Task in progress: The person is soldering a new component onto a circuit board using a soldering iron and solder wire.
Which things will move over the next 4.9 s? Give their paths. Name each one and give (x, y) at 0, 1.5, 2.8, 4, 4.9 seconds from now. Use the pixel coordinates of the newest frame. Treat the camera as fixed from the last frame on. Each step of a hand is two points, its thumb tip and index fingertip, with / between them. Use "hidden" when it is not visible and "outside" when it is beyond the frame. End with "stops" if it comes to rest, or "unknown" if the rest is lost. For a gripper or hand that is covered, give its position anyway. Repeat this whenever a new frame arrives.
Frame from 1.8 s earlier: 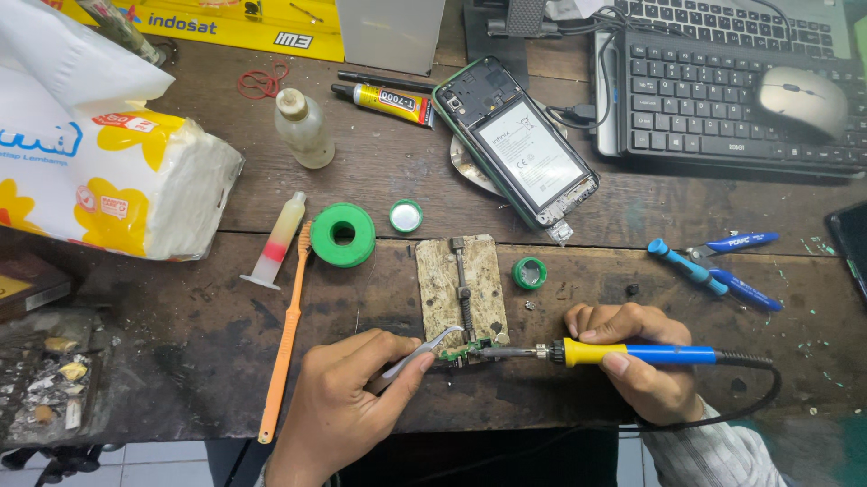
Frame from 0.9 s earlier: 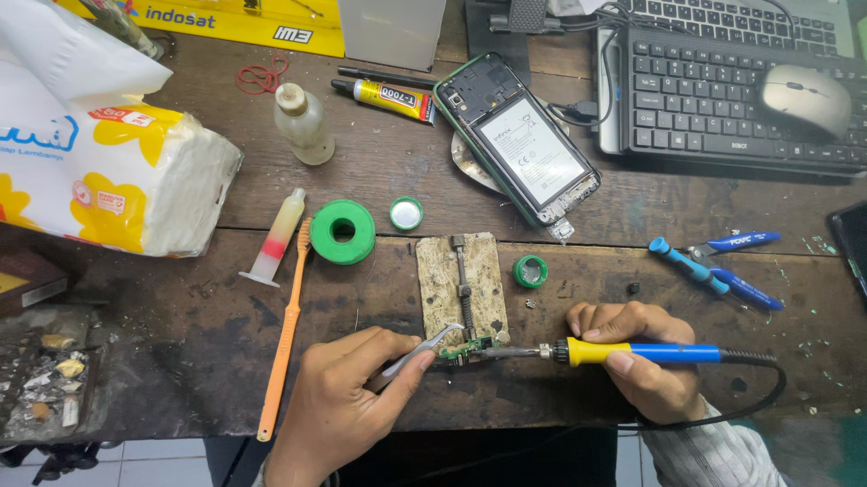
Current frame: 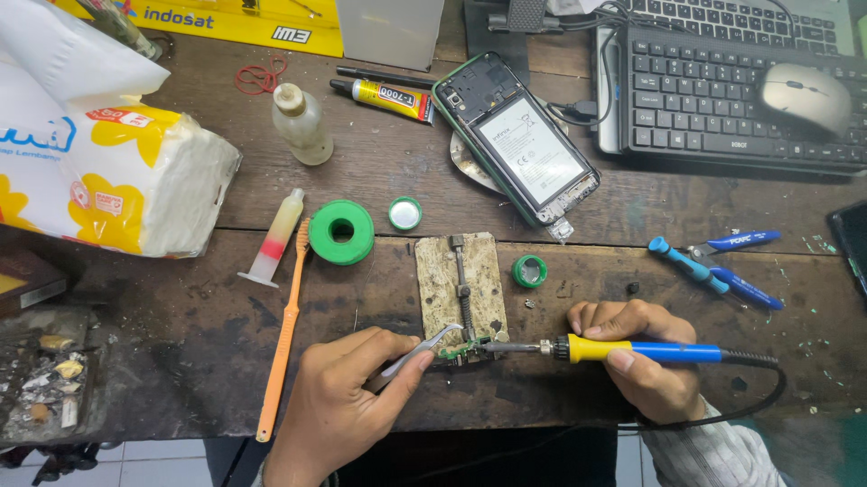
blue and yellow soldering iron: (599, 350) (597, 351) (598, 350) (600, 350) (593, 415)
curved metal tweezers: (413, 354) (413, 355) (413, 354) (407, 343) (386, 320)
left hand: (426, 355)/(415, 358) (427, 356)/(417, 356) (427, 355)/(417, 357) (420, 343)/(410, 338) (446, 382)/(422, 364)
right hand: (616, 358)/(593, 342) (613, 356)/(591, 343) (616, 356)/(593, 342) (619, 357)/(596, 341) (589, 440)/(617, 412)

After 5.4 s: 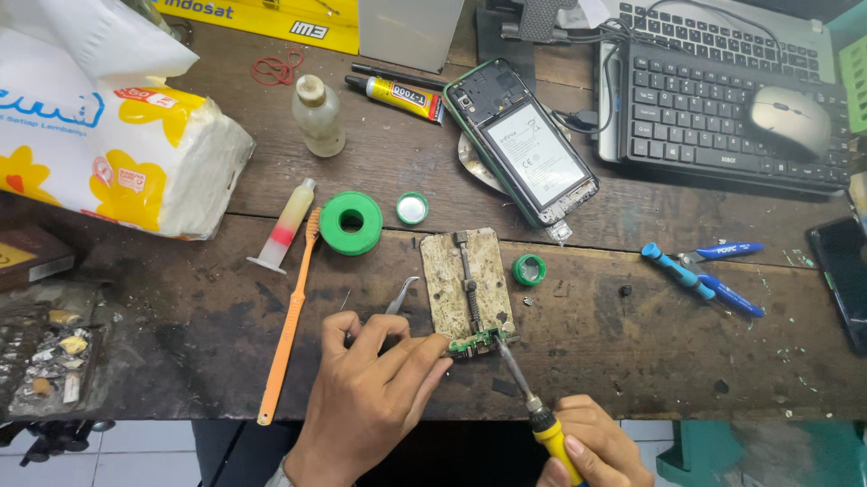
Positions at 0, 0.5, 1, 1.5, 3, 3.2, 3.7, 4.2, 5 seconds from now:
blue and yellow soldering iron: (551, 438) (524, 440) (523, 439) (523, 440) (526, 440) (527, 440) (522, 441) (526, 438) (588, 422)
right hand: (559, 454)/(564, 430) (533, 442)/(533, 445) (532, 438)/(530, 448) (532, 439)/(532, 448) (534, 443)/(539, 451) (534, 452)/(537, 449) (531, 440)/(531, 448) (532, 454)/(534, 447) (597, 441)/(604, 418)

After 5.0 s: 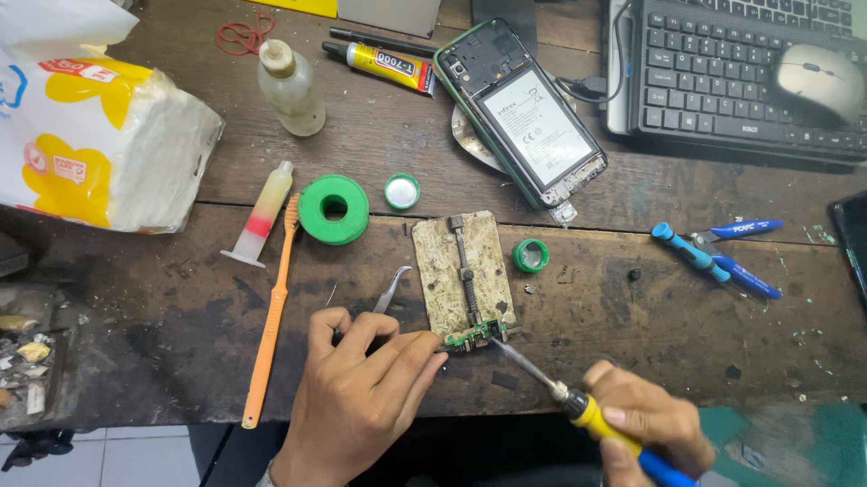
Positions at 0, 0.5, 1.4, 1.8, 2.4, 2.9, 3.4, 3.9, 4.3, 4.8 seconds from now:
blue and yellow soldering iron: (593, 419) (621, 339) (603, 341) stops
right hand: (603, 438)/(611, 416) (637, 345)/(627, 333) (612, 345)/(598, 333) (614, 348)/(598, 334) (620, 347)/(606, 333) (615, 348)/(603, 334) (619, 349)/(602, 333) stops

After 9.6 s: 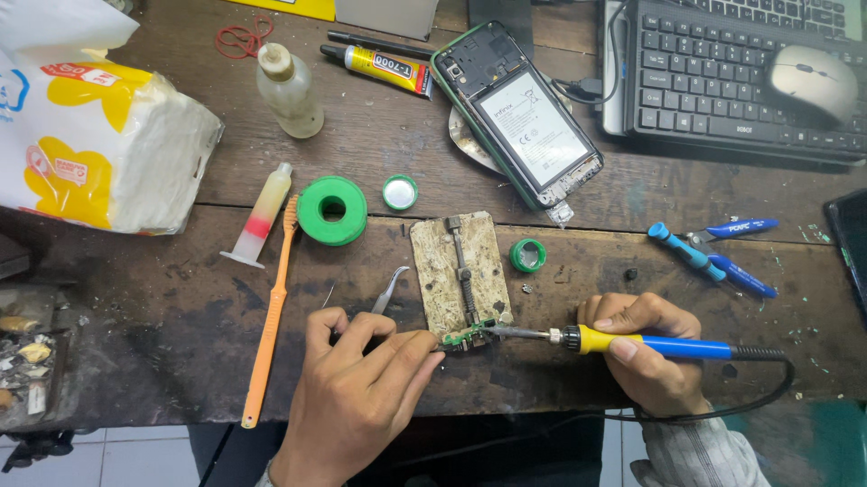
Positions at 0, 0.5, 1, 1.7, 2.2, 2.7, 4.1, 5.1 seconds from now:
blue and yellow soldering iron: (606, 341) (603, 344) (601, 343) (600, 342) (600, 343) (602, 392) (536, 437) (536, 436)
right hand: (619, 348)/(605, 335) (615, 351)/(601, 336) (612, 349)/(600, 337) (612, 349)/(598, 335) (612, 351)/(598, 336) (614, 415)/(614, 388) (539, 447)/(541, 431) (540, 450)/(543, 430)

